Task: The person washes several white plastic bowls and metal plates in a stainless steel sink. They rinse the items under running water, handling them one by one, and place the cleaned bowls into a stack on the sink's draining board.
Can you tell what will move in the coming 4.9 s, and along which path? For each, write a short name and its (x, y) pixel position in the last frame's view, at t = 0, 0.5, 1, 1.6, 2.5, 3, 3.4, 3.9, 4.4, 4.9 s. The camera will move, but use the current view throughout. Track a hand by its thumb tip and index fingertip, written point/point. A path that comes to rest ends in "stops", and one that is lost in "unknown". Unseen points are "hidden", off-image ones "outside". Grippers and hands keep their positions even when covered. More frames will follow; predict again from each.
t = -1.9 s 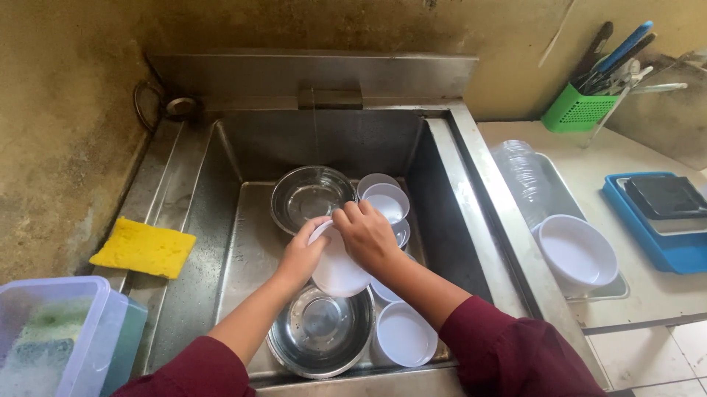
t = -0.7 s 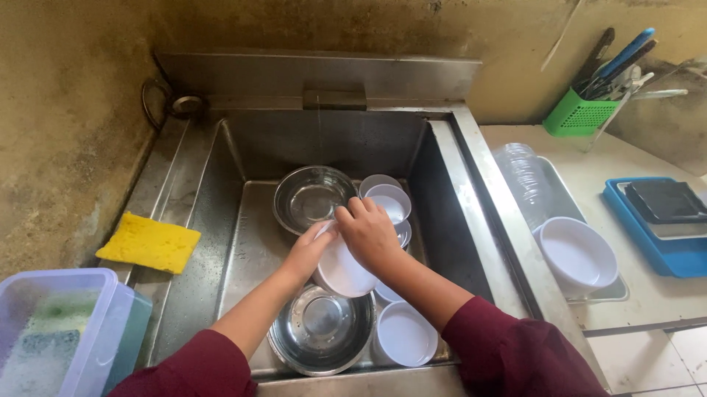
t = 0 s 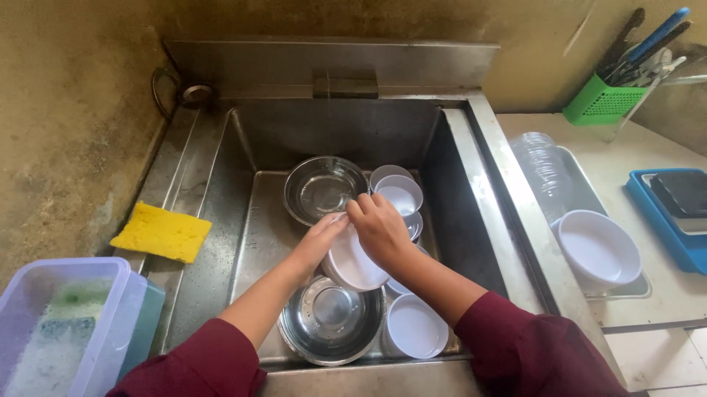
stack of white plastic bowls: (352, 260) (353, 257) (351, 259) (352, 257) (355, 257) (353, 250) (331, 216) (326, 212) (328, 213) (331, 209)
white plastic bowl: hidden hidden hidden (359, 248) (363, 244) (361, 216) (347, 205) (346, 201) (351, 205) (360, 191)
left hand: (349, 215)/(355, 214) (348, 210)/(355, 209) (339, 201)/(355, 209) (337, 206)/(351, 218) (339, 207)/(350, 219) (334, 199)/(351, 213) (307, 195)/(308, 197) (302, 195)/(294, 193) (304, 197)/(297, 195) (305, 195)/(299, 195)
right hand: (356, 214)/(353, 216) (354, 211)/(352, 213) (350, 215)/(353, 207) (343, 214)/(348, 212) (351, 209)/(352, 209) (380, 183)/(379, 180) (372, 205)/(360, 174) (381, 191)/(367, 164) (376, 195)/(371, 169) (388, 187)/(389, 174)

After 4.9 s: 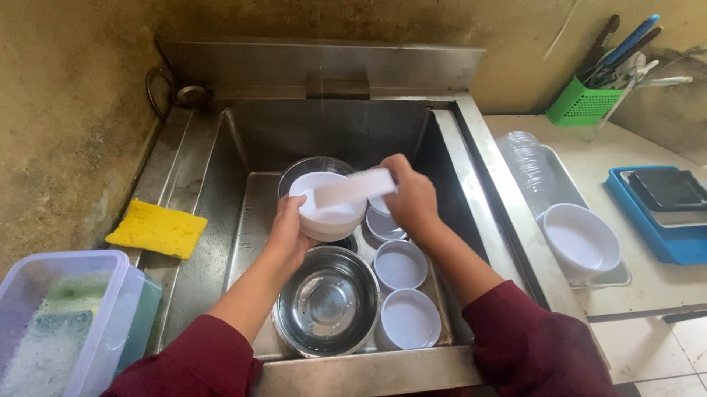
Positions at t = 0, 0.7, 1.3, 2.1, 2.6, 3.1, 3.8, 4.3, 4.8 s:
stack of white plastic bowls: (327, 207) (323, 207) (325, 208) (338, 216) (342, 222) (348, 235) stops
white plastic bowl: (355, 189) (392, 197) (397, 238) (401, 239) (414, 232) stops
left hand: (301, 193)/(295, 194) (298, 192)/(290, 193) (303, 192)/(293, 193) (316, 201)/(310, 195) (316, 199)/(322, 190) (330, 207)/(338, 198) (330, 209)/(338, 202) stops
right hand: (383, 184)/(383, 172) (423, 190)/(425, 185) (423, 225)/(421, 213) (403, 210)/(403, 200) (361, 203)/(356, 174) (359, 206)/(362, 195) (358, 204)/(361, 203) (352, 202)/(359, 202) (347, 209)/(354, 208)

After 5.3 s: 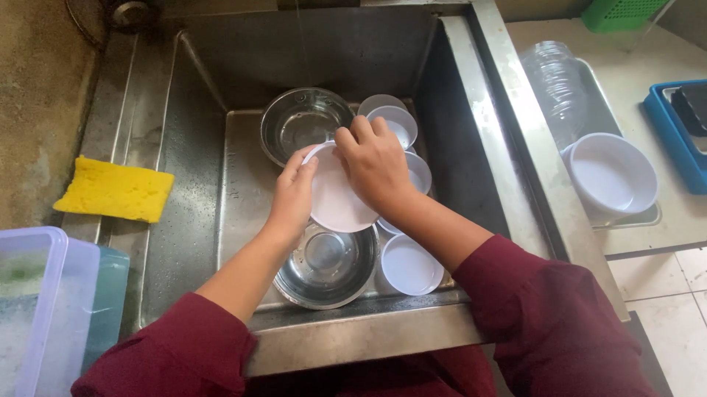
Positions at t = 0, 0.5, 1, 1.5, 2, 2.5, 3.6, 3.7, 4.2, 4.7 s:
stack of white plastic bowls: (340, 189) (342, 190) (340, 190) (336, 191) (340, 199) (337, 201) (304, 175) (302, 173) (314, 186) (312, 181)
white plastic bowl: hidden hidden hidden hidden hidden hidden (329, 174) (325, 174) (306, 159) (321, 166)
left hand: (316, 160)/(328, 149) (317, 159)/(328, 148) (319, 158)/(330, 148) (319, 157)/(326, 147) (322, 164)/(331, 159) (318, 156)/(330, 156) (294, 139)/(302, 145) (288, 138)/(298, 145) (280, 139)/(291, 145) (285, 142)/(290, 145)
right hand: (340, 147)/(345, 145) (338, 142)/(344, 147) (340, 143)/(344, 146) (339, 147)/(346, 148) (337, 156)/(347, 152) (336, 157)/(343, 156) (351, 128)/(348, 132) (351, 130)/(354, 140) (346, 141)/(350, 149) (357, 173)/(362, 163)

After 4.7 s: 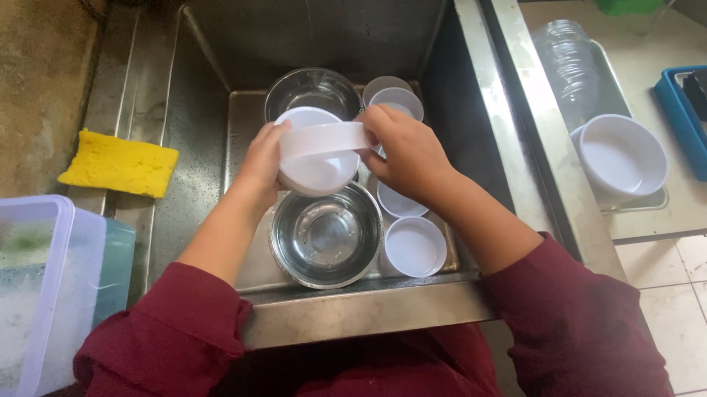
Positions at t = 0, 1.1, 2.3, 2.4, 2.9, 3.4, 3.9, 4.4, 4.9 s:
stack of white plastic bowls: (316, 159) (320, 154) (336, 169) (342, 171) (353, 152) (343, 131) (343, 130) (348, 137) (348, 160)
white plastic bowl: (326, 141) (419, 232) (416, 222) stops
left hand: (289, 117)/(294, 122) (298, 129)/(304, 123) (314, 161)/(332, 130) (319, 163)/(340, 130) (345, 158)/(333, 120) (321, 151)/(322, 112) (319, 151)/(322, 110) (328, 159)/(332, 121) (332, 162)/(332, 136)
right hand: (362, 149)/(367, 139) (424, 212)/(436, 205) (372, 140)/(369, 131) (362, 143)/(357, 126) (379, 116)/(383, 116) (373, 118)/(389, 118) (369, 120)/(390, 120) (382, 115)/(394, 128) (370, 114)/(374, 126)

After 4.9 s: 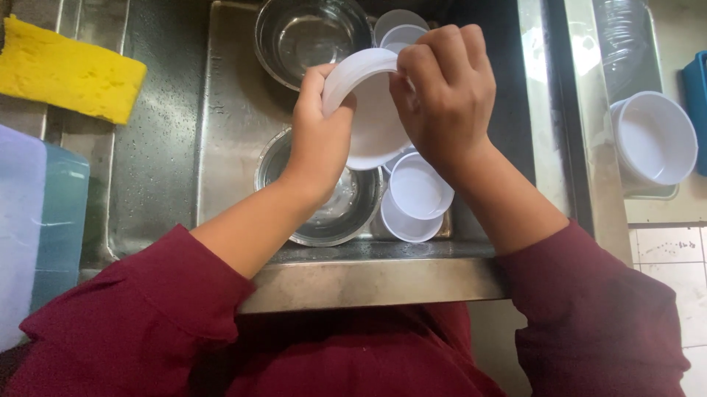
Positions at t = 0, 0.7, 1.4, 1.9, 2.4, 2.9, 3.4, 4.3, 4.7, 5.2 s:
stack of white plastic bowls: (368, 108) (361, 118) (355, 98) (360, 106) (367, 84) (363, 100) (357, 100) (339, 83) stops
white plastic bowl: hidden hidden hidden hidden hidden hidden hidden (341, 126) (376, 100) (378, 106)
left hand: (346, 107)/(349, 75) (341, 105)/(342, 85) (339, 102)/(342, 62) (356, 98)/(344, 75) (380, 84)/(358, 56) (366, 72)/(363, 77) (351, 60)/(351, 77) (327, 44)/(329, 73) (315, 35)/(313, 62) (317, 39)/(311, 64)
right hand: (405, 51)/(410, 68) (361, 71)/(389, 79) (390, 55)/(399, 76) (401, 57)/(397, 81) (407, 53)/(407, 67) (391, 53)/(395, 75) (397, 58)/(396, 82) (391, 101)/(398, 122) (424, 80)/(399, 59) (417, 73)/(403, 69)

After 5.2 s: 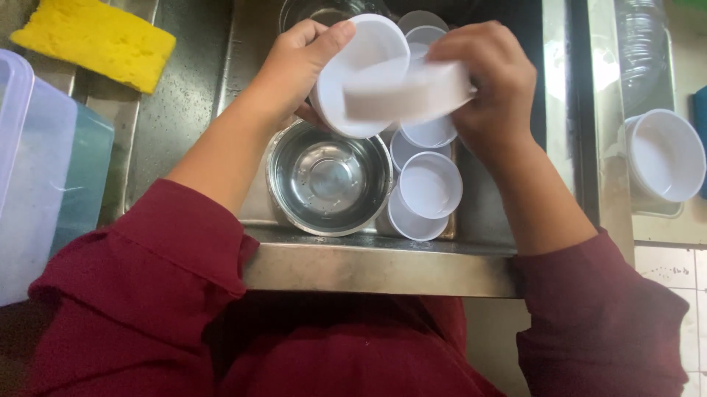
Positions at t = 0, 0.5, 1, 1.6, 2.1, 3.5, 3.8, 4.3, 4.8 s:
stack of white plastic bowls: (360, 72) (340, 76) (348, 85) (352, 87) (364, 83) (386, 101) (382, 107) (390, 101) (416, 67)
white plastic bowl: (407, 94) (439, 98) (451, 143) (440, 146) (442, 153) stops
left hand: (351, 25)/(340, 50) (343, 36)/(324, 49) (351, 50)/(332, 53) (347, 65)/(340, 55) (345, 66)/(350, 50) (374, 67)/(382, 58) (376, 72)/(387, 61) (378, 76)/(390, 56) (377, 74)/(395, 19)
right hand: (444, 67)/(431, 61) (463, 79)/(488, 64) (445, 111)/(444, 106) (434, 124)/(439, 104) (382, 86)/(382, 63) (415, 52)/(413, 42) (403, 54)/(413, 55) (413, 52)/(424, 72) (420, 73)/(437, 89)

